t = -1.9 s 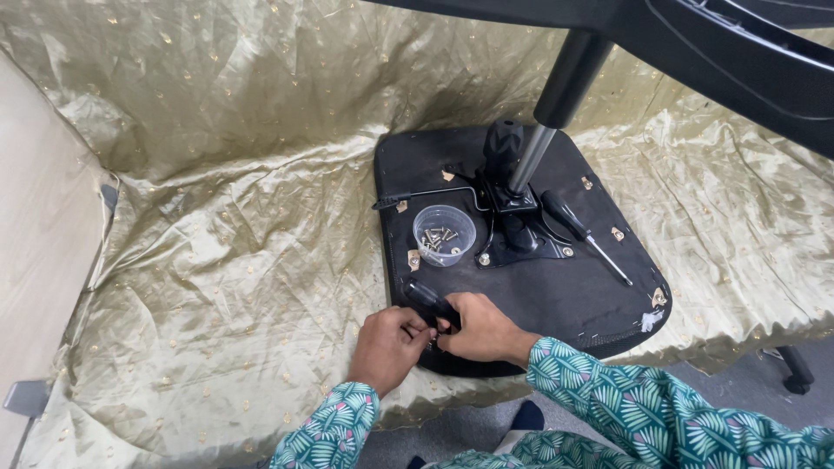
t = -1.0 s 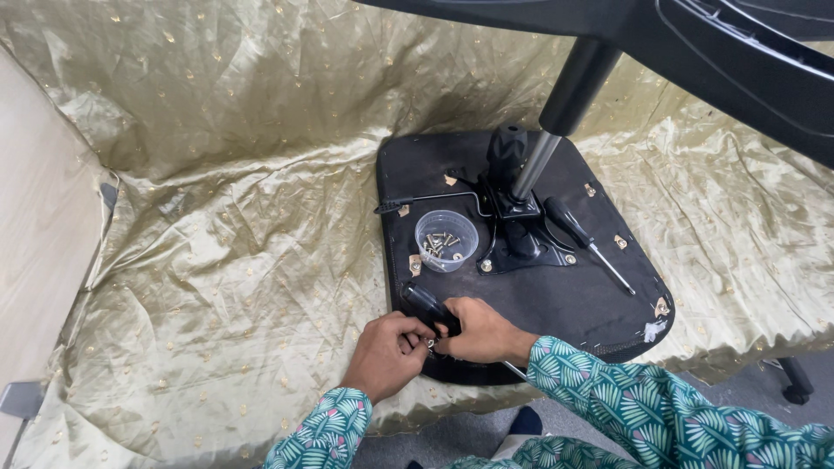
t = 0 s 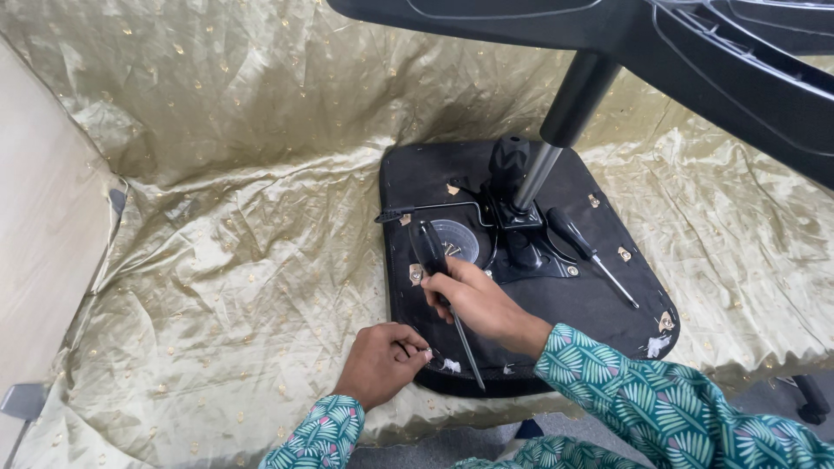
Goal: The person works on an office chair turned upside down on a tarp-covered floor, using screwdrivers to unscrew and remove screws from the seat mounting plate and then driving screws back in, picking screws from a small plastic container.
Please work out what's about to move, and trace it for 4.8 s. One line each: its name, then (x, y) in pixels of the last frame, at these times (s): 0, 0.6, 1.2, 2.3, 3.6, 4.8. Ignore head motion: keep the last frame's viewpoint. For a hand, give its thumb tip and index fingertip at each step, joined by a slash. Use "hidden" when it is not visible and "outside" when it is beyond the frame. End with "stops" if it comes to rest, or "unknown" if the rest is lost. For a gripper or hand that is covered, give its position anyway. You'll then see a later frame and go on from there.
long black-handled screwdriver: (442, 280) (449, 254) (463, 258) (441, 281) (457, 271) (480, 199)
left hand: (427, 356)/(425, 349) (426, 360)/(424, 348) (423, 351)/(419, 338) (429, 351)/(419, 345) (427, 352)/(420, 347) (418, 286)/(419, 252)
right hand: (428, 279)/(427, 292) (438, 255)/(427, 250) (450, 272)/(447, 262) (424, 310)/(418, 290) (429, 273)/(431, 271) (458, 195)/(456, 200)

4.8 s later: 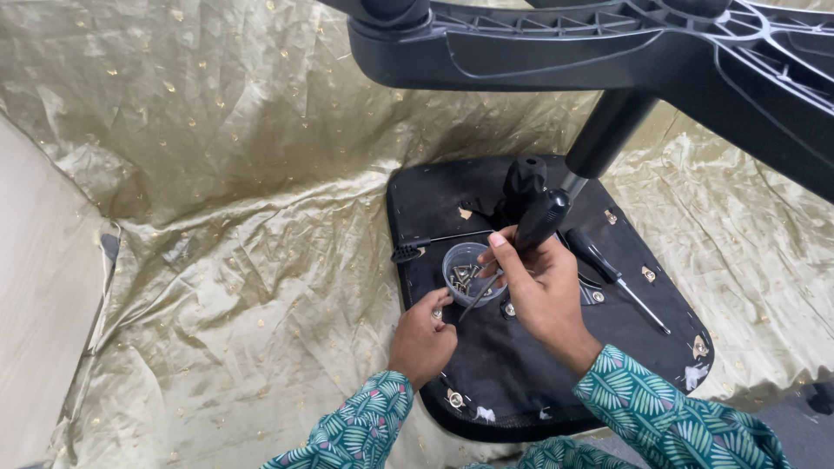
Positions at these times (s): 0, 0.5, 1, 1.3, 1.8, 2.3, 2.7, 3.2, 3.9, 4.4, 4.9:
long black-handled screwdriver: (520, 244) (492, 246) (494, 247) (487, 248) (461, 250) (463, 244) (458, 259) (453, 246) (470, 251) (478, 284) (450, 316)
left hand: (449, 327)/(446, 288) (438, 315)/(440, 306) (440, 313)/(441, 304) (438, 316)/(440, 306) (439, 312)/(439, 305) (439, 314)/(440, 303) (439, 313)/(441, 306) (440, 316)/(441, 307) (440, 314)/(439, 314) (437, 312)/(438, 307) (449, 321)/(433, 303)
right hand: (496, 240)/(492, 244) (475, 249)/(469, 239) (475, 249)/(467, 236) (472, 258)/(461, 234) (442, 262)/(452, 219) (447, 263)/(438, 241) (427, 270)/(450, 264) (433, 268)/(435, 250) (447, 265)/(449, 253) (449, 294)/(457, 305) (434, 334)/(452, 332)

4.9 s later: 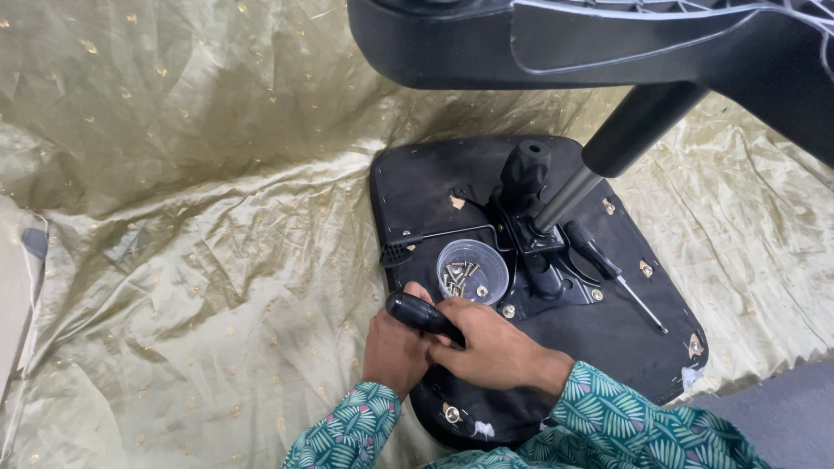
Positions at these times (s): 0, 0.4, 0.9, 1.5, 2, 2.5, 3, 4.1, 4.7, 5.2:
long black-handled screwdriver: (450, 331) (450, 329) (458, 324) (462, 322) (463, 322) (478, 283) (500, 247) (480, 245) (471, 262) (459, 250)
right hand: (433, 353)/(452, 348) (439, 347)/(446, 346) (447, 339)/(463, 339) (449, 336)/(465, 338) (452, 337)/(468, 339) (446, 281)/(451, 302) (475, 241)/(458, 260) (461, 243)/(458, 236) (427, 280)/(446, 271) (447, 271)/(443, 251)

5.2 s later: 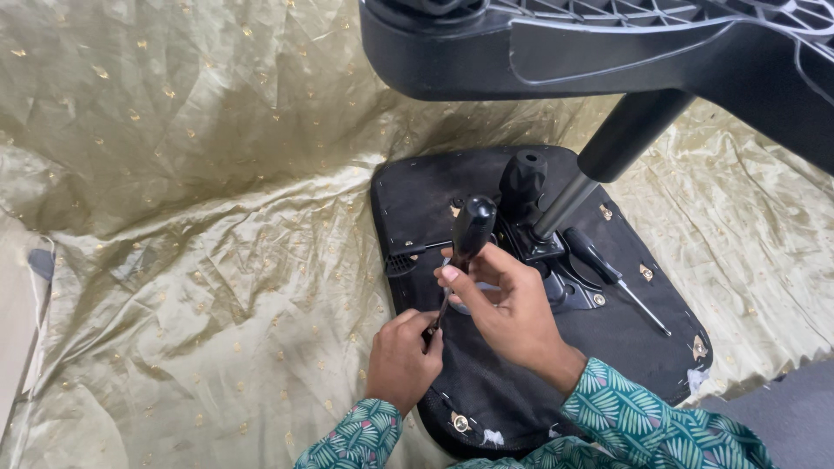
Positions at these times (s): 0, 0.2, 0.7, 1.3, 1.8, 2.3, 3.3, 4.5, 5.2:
long black-handled screwdriver: (461, 257) (485, 237) (508, 194) (475, 182) (461, 177) (443, 168) (415, 168) (446, 166) (434, 219)
left hand: (439, 332)/(439, 317) (435, 318)/(431, 307) (409, 268)/(405, 271) (401, 231)/(406, 220) (403, 241)/(411, 234) (402, 241)/(412, 234) (404, 242)/(400, 235) stops
right hand: (451, 276)/(446, 258) (472, 249)/(465, 234) (506, 191)/(499, 181) (467, 181)/(472, 173) (439, 178)/(458, 163) (431, 175)/(436, 159) (400, 182)/(405, 166) (432, 160)/(438, 158) (416, 230)/(428, 229)

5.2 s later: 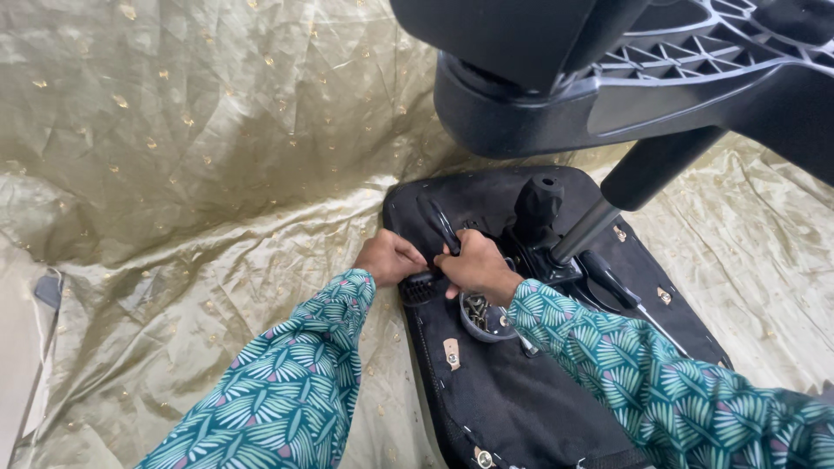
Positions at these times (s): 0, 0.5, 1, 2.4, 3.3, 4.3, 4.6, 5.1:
long black-handled screwdriver: (455, 248) (456, 248) (455, 248) (503, 215) (490, 201) (457, 203) (461, 200) (469, 195)
left hand: (423, 268)/(420, 261) (424, 267)/(425, 264) (423, 270)/(428, 266) (402, 269)/(426, 267) (422, 269)/(421, 263) stops
right hand: (437, 260)/(449, 258) (434, 262)/(449, 261) (436, 263)/(447, 261) (516, 196)/(504, 214) (476, 190)/(494, 177) (431, 207)/(470, 206) (451, 205)/(446, 195) (460, 202)/(455, 183)

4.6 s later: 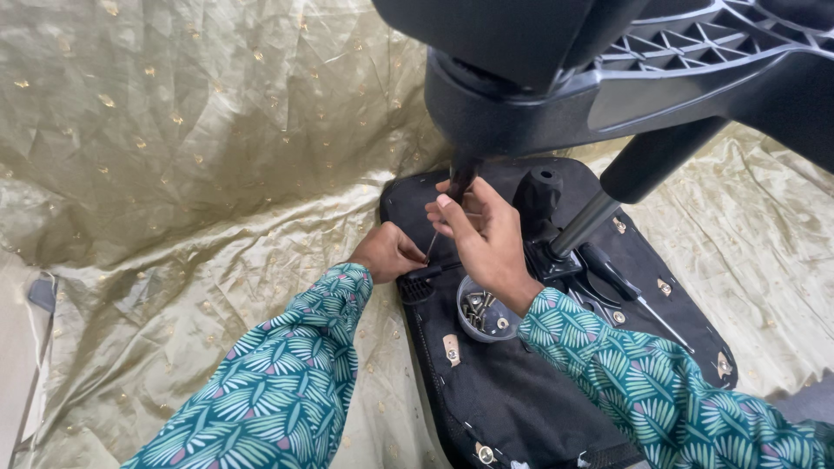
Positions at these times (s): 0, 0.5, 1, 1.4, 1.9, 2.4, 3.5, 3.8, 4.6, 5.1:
long black-handled screwdriver: (455, 193) (463, 188) (461, 195) (461, 193) (469, 185) (453, 240) (451, 244) (450, 244) (450, 244) (460, 209)
right hand: (444, 199)/(440, 189) (453, 196)/(448, 176) (426, 199)/(455, 195) (436, 195)/(440, 186) (444, 175)/(450, 178) (439, 250)/(451, 248) (433, 257)/(443, 260) (434, 255)/(442, 257) (435, 253)/(442, 256) (444, 201)/(443, 220)

